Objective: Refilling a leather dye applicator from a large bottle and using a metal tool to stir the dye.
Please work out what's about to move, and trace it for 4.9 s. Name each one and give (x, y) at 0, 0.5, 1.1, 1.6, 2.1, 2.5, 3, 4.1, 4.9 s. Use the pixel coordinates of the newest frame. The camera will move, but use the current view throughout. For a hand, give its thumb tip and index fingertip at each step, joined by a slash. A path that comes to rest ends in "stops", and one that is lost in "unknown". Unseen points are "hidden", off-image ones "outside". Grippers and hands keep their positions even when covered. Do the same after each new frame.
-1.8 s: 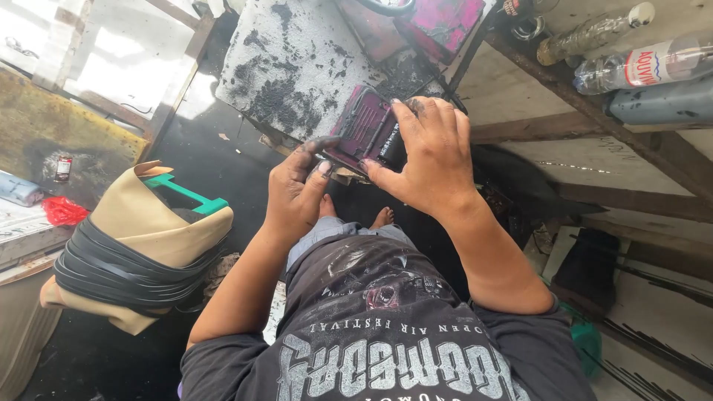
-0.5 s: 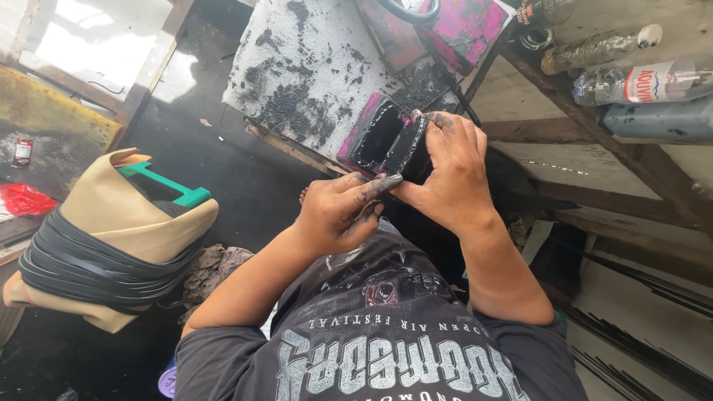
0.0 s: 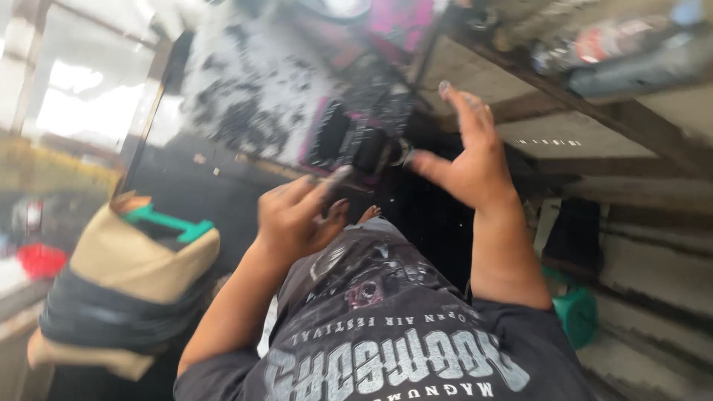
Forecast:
large gray dye bottle: (641, 69) (638, 66) (670, 117) (614, 101) (485, 94) (486, 111) (487, 118) (460, 125) (424, 93)
dark bottle cap: (570, 82) (575, 79) (553, 116) (399, 100) (327, 98) (332, 118) (327, 116) (312, 113) (287, 97)
left hand: (343, 200)/(342, 179) (283, 218)/(247, 193) (350, 240)/(317, 209) (420, 155)/(407, 57) (338, 143)/(333, 69) (338, 174)/(346, 104) (343, 167)/(337, 80) (312, 138)/(323, 77) (268, 68)/(273, 128)
right hand: (408, 163)/(445, 90) (616, 63)/(672, 86) (664, 136)/(706, 125) (586, 117)/(626, 72) (499, 126)/(559, 77) (502, 154)/(542, 117) (507, 154)/(552, 117) (480, 156)/(501, 131) (459, 112)/(489, 73)

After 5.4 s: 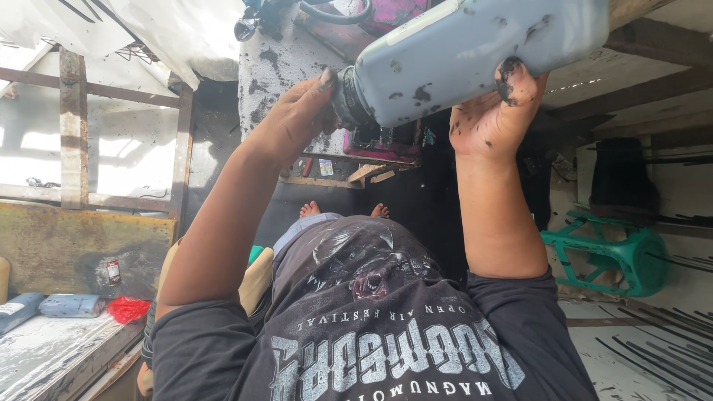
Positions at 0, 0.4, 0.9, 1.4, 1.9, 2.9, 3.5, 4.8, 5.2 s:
large gray dye bottle: (479, 53) (490, 65) (493, 74) (509, 79) (510, 80) (514, 82) (501, 80) stops
dark bottle cap: (346, 97) (358, 99) (366, 94) (368, 95) (366, 96) (366, 98) (351, 103) (350, 114) (351, 113)
left hand: (329, 75)/(336, 111) (349, 80)/(350, 100) (364, 86)/(355, 88) (368, 90)/(358, 87) (366, 88)/(358, 97) (369, 90)/(359, 98) (351, 86)/(348, 103) (346, 99)/(353, 104) (348, 99)/(355, 104)
right hand: (508, 70)/(524, 22) (511, 80)/(531, 39) (506, 98)/(553, 65) (506, 110)/(571, 65) (499, 111)/(561, 70) (490, 121)/(582, 72) (490, 112)/(564, 61) (479, 115)/(564, 59) (479, 120)/(564, 57)

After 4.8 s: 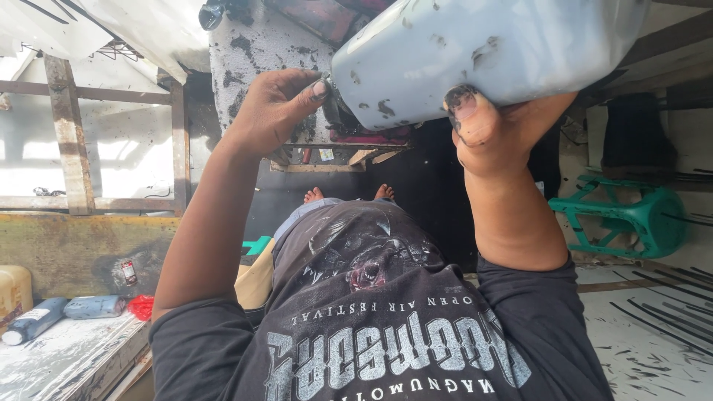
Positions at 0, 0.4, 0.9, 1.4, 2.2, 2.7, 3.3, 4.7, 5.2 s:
large gray dye bottle: (486, 58) (483, 55) (471, 52) (458, 51) (465, 51) (457, 47) (454, 48) (466, 48) (464, 46)
left hand: (324, 85)/(336, 89) (327, 84)/(338, 87) (323, 84)/(332, 92) (324, 84)/(331, 91) (325, 83)/(330, 100) (325, 84)/(330, 97) (325, 84)/(332, 100) (325, 85)/(326, 107) (323, 86)/(318, 109)
right hand: (467, 90)/(557, 19) (467, 96)/(557, 16) (466, 98)/(547, 34) (445, 93)/(527, 12) (461, 94)/(536, 29) (442, 87)/outside (437, 92)/outside (467, 90)/(552, 23) (458, 84)/(538, 9)

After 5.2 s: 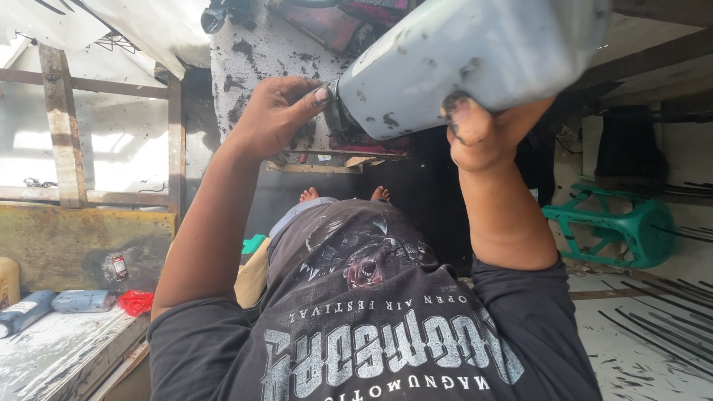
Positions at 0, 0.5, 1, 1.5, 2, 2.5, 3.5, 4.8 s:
large gray dye bottle: (470, 61) (472, 63) (480, 59) (507, 37) (493, 27) (494, 37) (480, 58) (470, 54)
left hand: (327, 92)/(320, 114) (327, 93)/(313, 119) (328, 93)/(314, 118) (327, 92)/(328, 112) (327, 94)/(331, 89) (327, 93)/(325, 113) (337, 94)/(333, 98) (344, 99)/(332, 85)
right hand: (463, 97)/(546, 29) (459, 102)/(544, 30) (494, 88)/(562, 29) (560, 36)/outside (557, 19)/outside (560, 26)/outside (550, 42)/(527, 11) (525, 60)/(505, 22)

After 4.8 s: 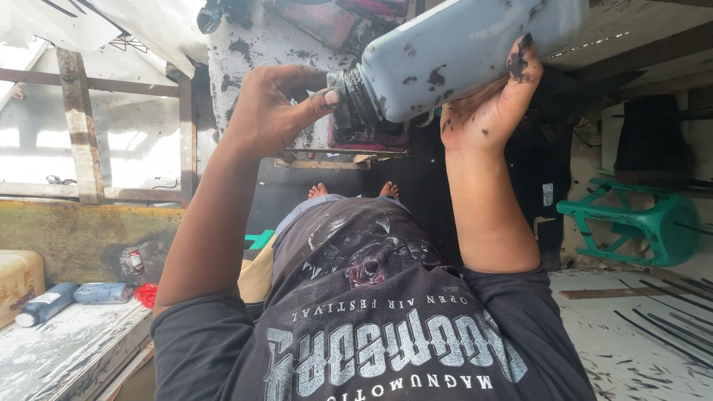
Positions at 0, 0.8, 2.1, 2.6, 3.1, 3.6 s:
large gray dye bottle: (468, 47) (472, 51) (472, 55) (475, 49) (490, 52) (539, 58)
dark bottle cap: (339, 96) (348, 96) (340, 101) (334, 102) (332, 107) (330, 107)
left hand: (338, 96)/(328, 81) (356, 111)/(336, 89) (336, 96)/(329, 86) (331, 97)/(329, 90) (328, 104)/(323, 92) (327, 105)/(329, 100)
right hand: (525, 51)/(505, 12) (535, 59)/(516, 19) (548, 52)/(529, 10) (543, 47)/(507, 19) (558, 58)/(521, 23) (589, 78)/(554, 53)

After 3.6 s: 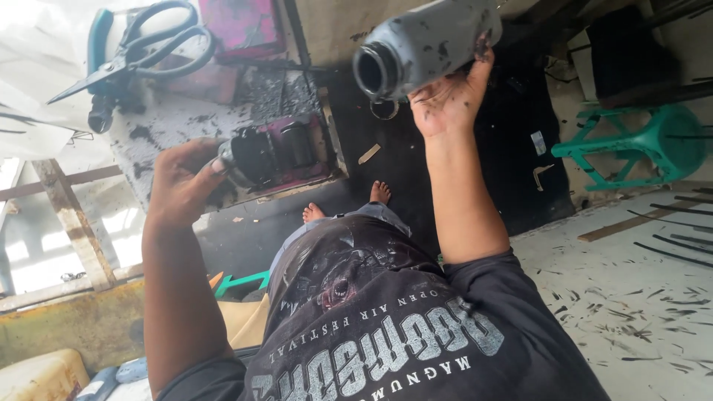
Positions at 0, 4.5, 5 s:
right hand: (483, 44)/(447, 29) (383, 120)/(386, 119) (392, 120)/(392, 121)

